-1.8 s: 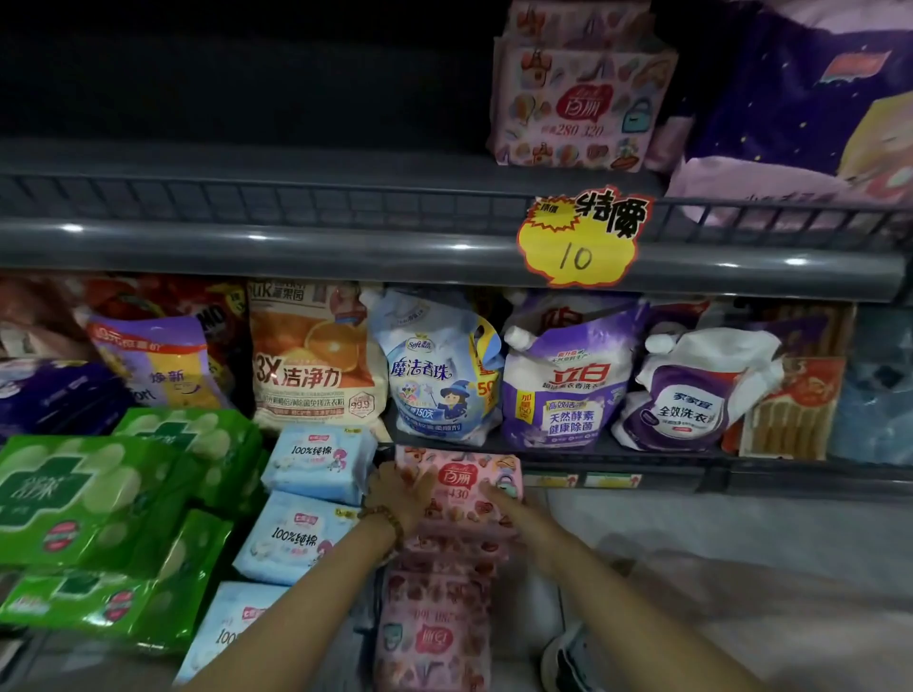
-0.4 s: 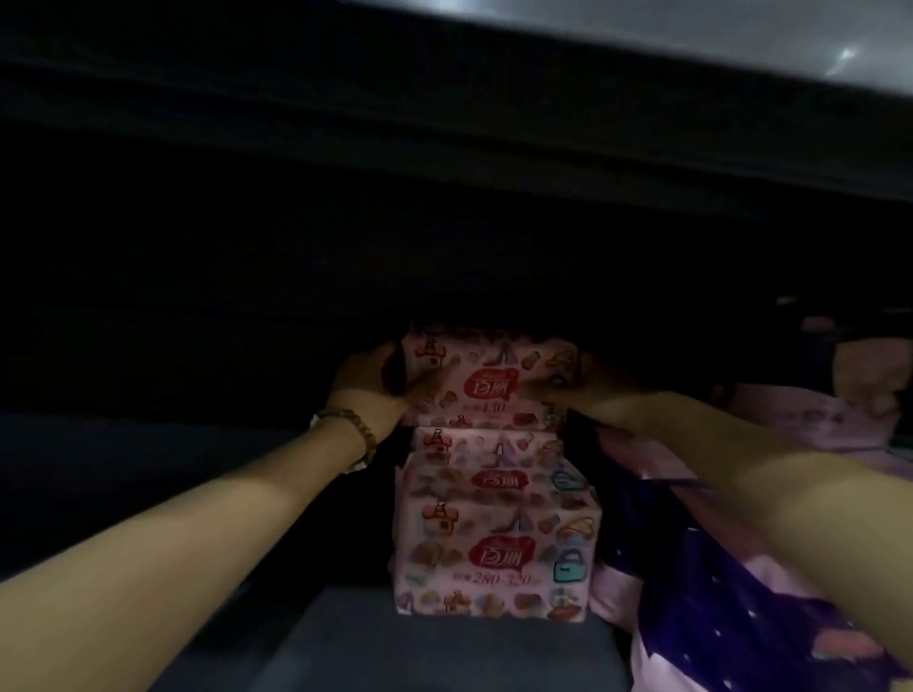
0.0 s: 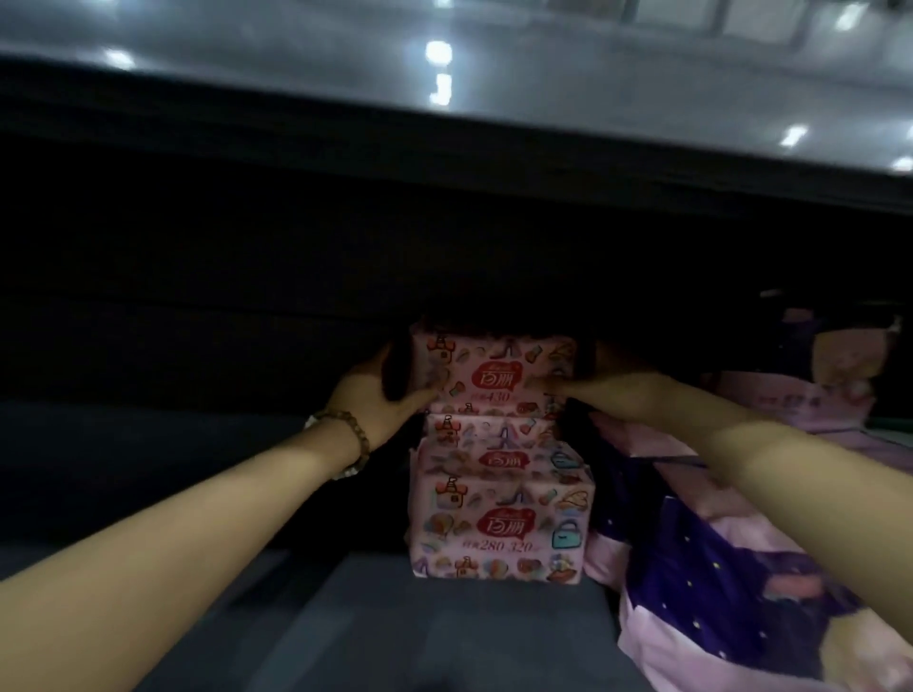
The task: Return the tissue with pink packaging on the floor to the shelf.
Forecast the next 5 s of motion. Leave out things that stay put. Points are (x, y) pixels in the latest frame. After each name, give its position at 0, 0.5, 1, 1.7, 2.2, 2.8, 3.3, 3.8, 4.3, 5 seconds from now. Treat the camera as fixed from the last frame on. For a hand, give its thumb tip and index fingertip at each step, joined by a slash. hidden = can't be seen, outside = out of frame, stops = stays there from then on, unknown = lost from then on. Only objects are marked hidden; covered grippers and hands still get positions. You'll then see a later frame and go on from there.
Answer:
pink tissue pack (430): (492, 375) (492, 353) stops
pink tissue pack (280-320): outside outside outside outside outside (506, 613) (498, 423) (503, 426) (502, 450) (502, 450)
left hand: (447, 373)/(410, 332) outside outside outside outside (438, 658)/(370, 456) (476, 427)/(457, 400) (457, 435)/(370, 377) outside outside
right hand: (514, 386)/(549, 335) outside outside outside outside (607, 654)/(638, 444) (535, 433)/(552, 360) (553, 436)/(577, 341) outside outside

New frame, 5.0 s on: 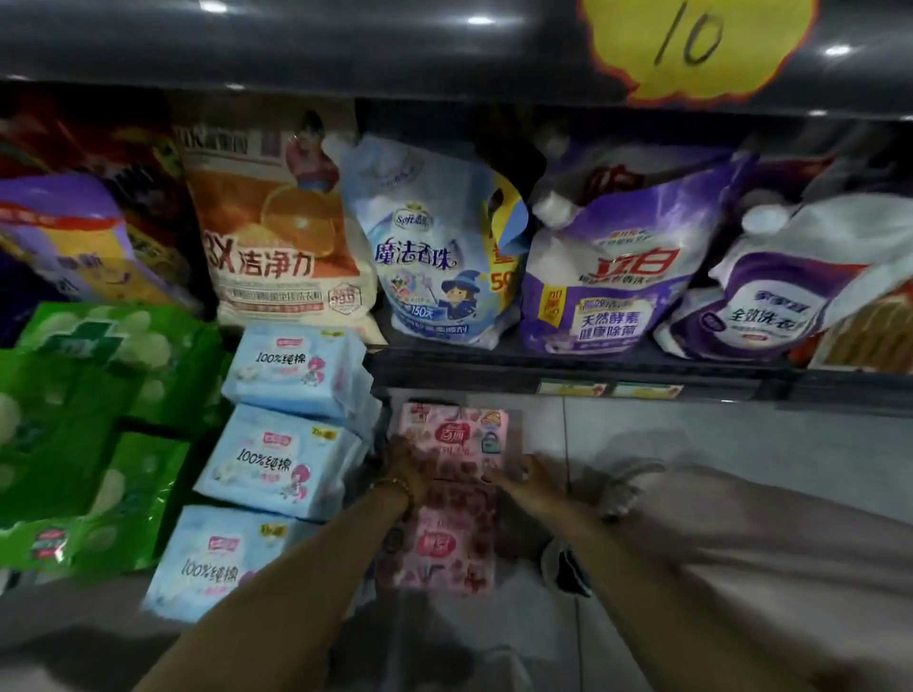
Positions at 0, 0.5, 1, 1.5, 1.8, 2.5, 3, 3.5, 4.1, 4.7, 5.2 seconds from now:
pink tissue pack (280-320): (451, 439) (456, 437) (483, 458) (463, 540) (470, 475) (498, 448) stops
pink tissue pack (280-360): (438, 541) (438, 541) (438, 541) (438, 541) (438, 541) (444, 555) (491, 516) (600, 460) hidden outside outside
left hand: (426, 477)/(413, 468) (438, 425)/(438, 451) (456, 437)/(431, 446) (442, 507)/(436, 521) (442, 453)/(429, 459) (452, 491)/(442, 506) (489, 463)/(454, 456) (586, 439)/(568, 308) unknown
right hand: (491, 472)/(500, 462) (481, 435)/(471, 450) (507, 460)/(500, 460) (476, 552)/(476, 558) (489, 485)/(498, 477) (484, 495)/(484, 496) (500, 522)/(508, 505) (739, 302)/(712, 197) unknown

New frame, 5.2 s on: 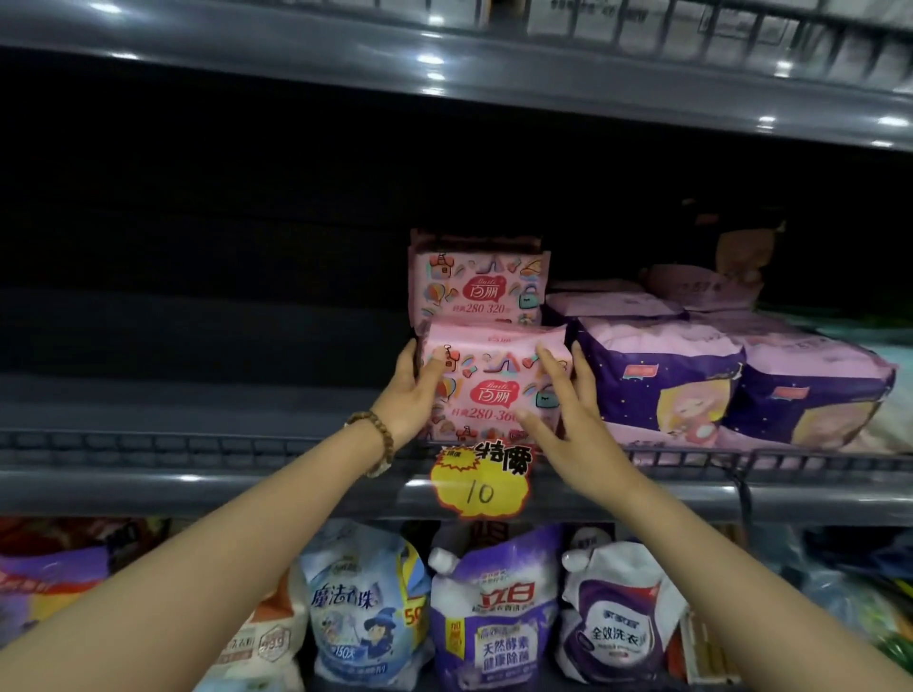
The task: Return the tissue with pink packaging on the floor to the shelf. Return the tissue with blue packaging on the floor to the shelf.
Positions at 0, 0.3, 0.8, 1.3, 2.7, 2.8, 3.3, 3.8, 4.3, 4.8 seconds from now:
pink tissue pack (280-320): outside outside outside outside (506, 293) stops
left hand: (443, 348)/(424, 331) (449, 520)/(441, 472) outside outside (475, 266)/(442, 225) (479, 294)/(445, 258) (473, 320)/(424, 279) (239, 595)/(215, 517) outside/(169, 687) (222, 689)/outside
right hand: (516, 412)/(536, 340) (504, 568)/(513, 481) outside outside (535, 295)/(579, 231) (523, 323)/(559, 253) (522, 329)/(586, 237) (320, 591)/(345, 487) outside outside

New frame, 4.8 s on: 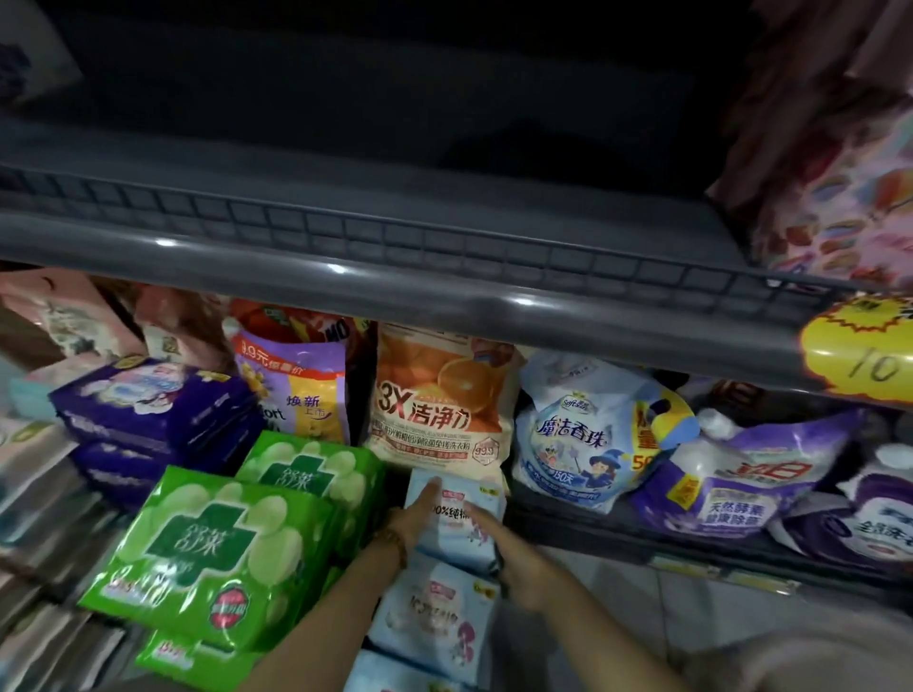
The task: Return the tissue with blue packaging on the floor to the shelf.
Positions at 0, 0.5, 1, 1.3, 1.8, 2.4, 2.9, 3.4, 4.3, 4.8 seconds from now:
light blue tissue packs: (455, 517) (527, 505) (534, 525) (565, 489) (773, 136) (627, 180) (635, 137) (644, 122) (657, 116) (657, 116)
light blue tissue packs: (435, 616) (435, 616) (435, 616) (435, 616) (435, 616) (435, 616) (435, 616) (435, 616) (435, 616) (509, 571)
left hand: (449, 478)/(435, 508) (516, 469)/(509, 469) (525, 484)/(525, 474) (558, 469)/(558, 443) outside (617, 200)/(620, 79) (637, 145)/(638, 54) (634, 114)/(613, 5) (499, 533)/(470, 519) (504, 525)/(465, 508)
right hand: (458, 512)/(447, 522) (535, 506)/(518, 484) (545, 538)/(531, 485) (578, 524)/(550, 461) outside/(827, 37) (644, 205)/(703, 88) (668, 145)/(702, 53) (667, 129)/(703, 51) (542, 505)/(538, 521) (531, 517)/(502, 522)

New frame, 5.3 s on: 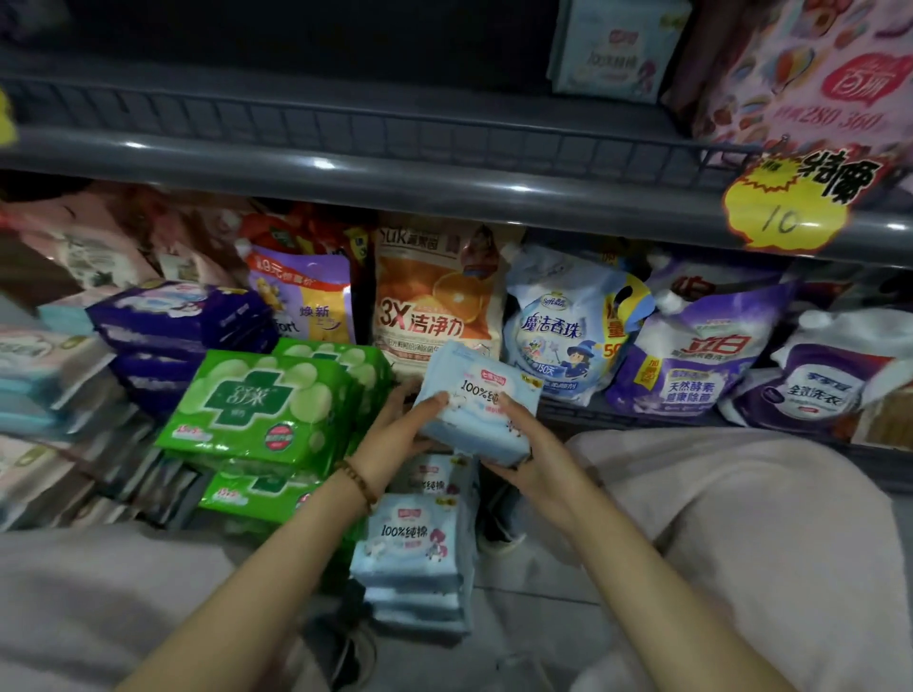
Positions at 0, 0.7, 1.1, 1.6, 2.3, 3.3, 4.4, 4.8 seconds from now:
light blue tissue packs: (478, 402) (427, 524) (488, 453) outside (637, 59) (639, 92) stops
light blue tissue packs: (435, 475) (435, 475) (435, 475) (435, 475) (435, 475) (435, 475) (472, 479) (513, 474)
left hand: (446, 395)/(441, 380) (401, 493)/(386, 512) (468, 435)/(452, 416) outside (610, 109)/outside (434, 420)/(414, 411) (469, 442)/(458, 485) (508, 424)/(499, 464)
right hand: (495, 400)/(486, 395) (424, 514)/(422, 510) (498, 474)/(503, 424) (644, 16)/outside (631, 99)/(641, 15) (472, 413)/(485, 403) (468, 478)/(455, 487) (514, 457)/(499, 467)

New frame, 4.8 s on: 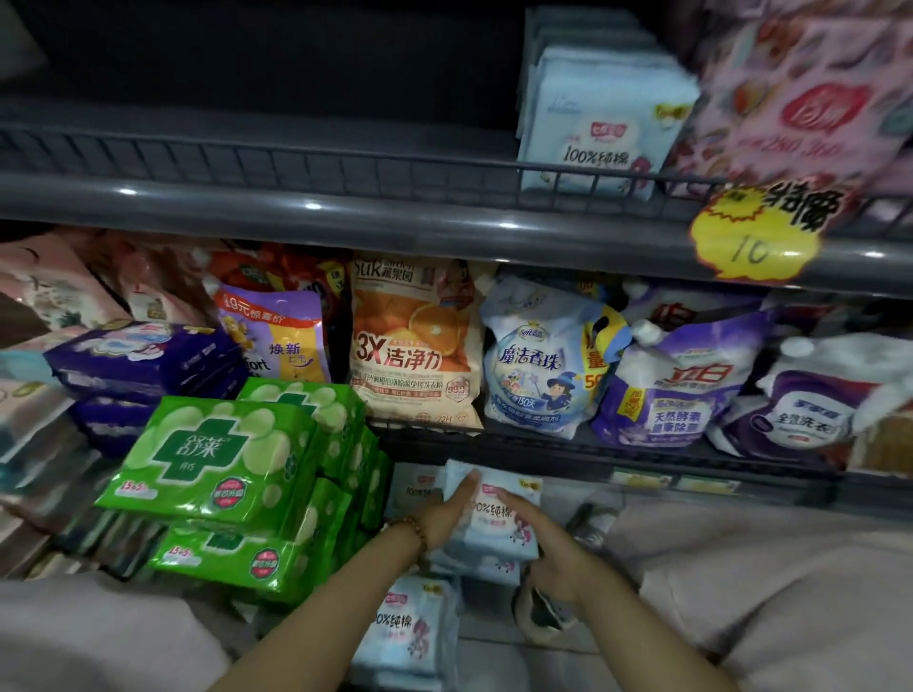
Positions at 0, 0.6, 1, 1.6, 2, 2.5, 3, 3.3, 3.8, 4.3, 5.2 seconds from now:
light blue tissue packs: (489, 519) (635, 193) outside outside outside outside stops
light blue tissue packs: (415, 489) (415, 489) (415, 489) (415, 489) (415, 489) (415, 489) (415, 489) (415, 489) (437, 479) (440, 479) (549, 417)
left hand: (486, 463)/(481, 503) (562, 172)/(521, 99) outside outside outside (516, 7)/outside (432, 432)/(422, 409) (425, 481)/(404, 473) (430, 469)/(411, 496) (453, 457)/(450, 489) (538, 377)/(499, 339)
right hand: (494, 498)/(479, 508) (637, 215)/(618, 162) outside outside outside (556, 23)/outside (458, 448)/(467, 413) (474, 483)/(478, 489) (439, 472)/(449, 488) (445, 495)/(442, 496) (555, 399)/(576, 344)

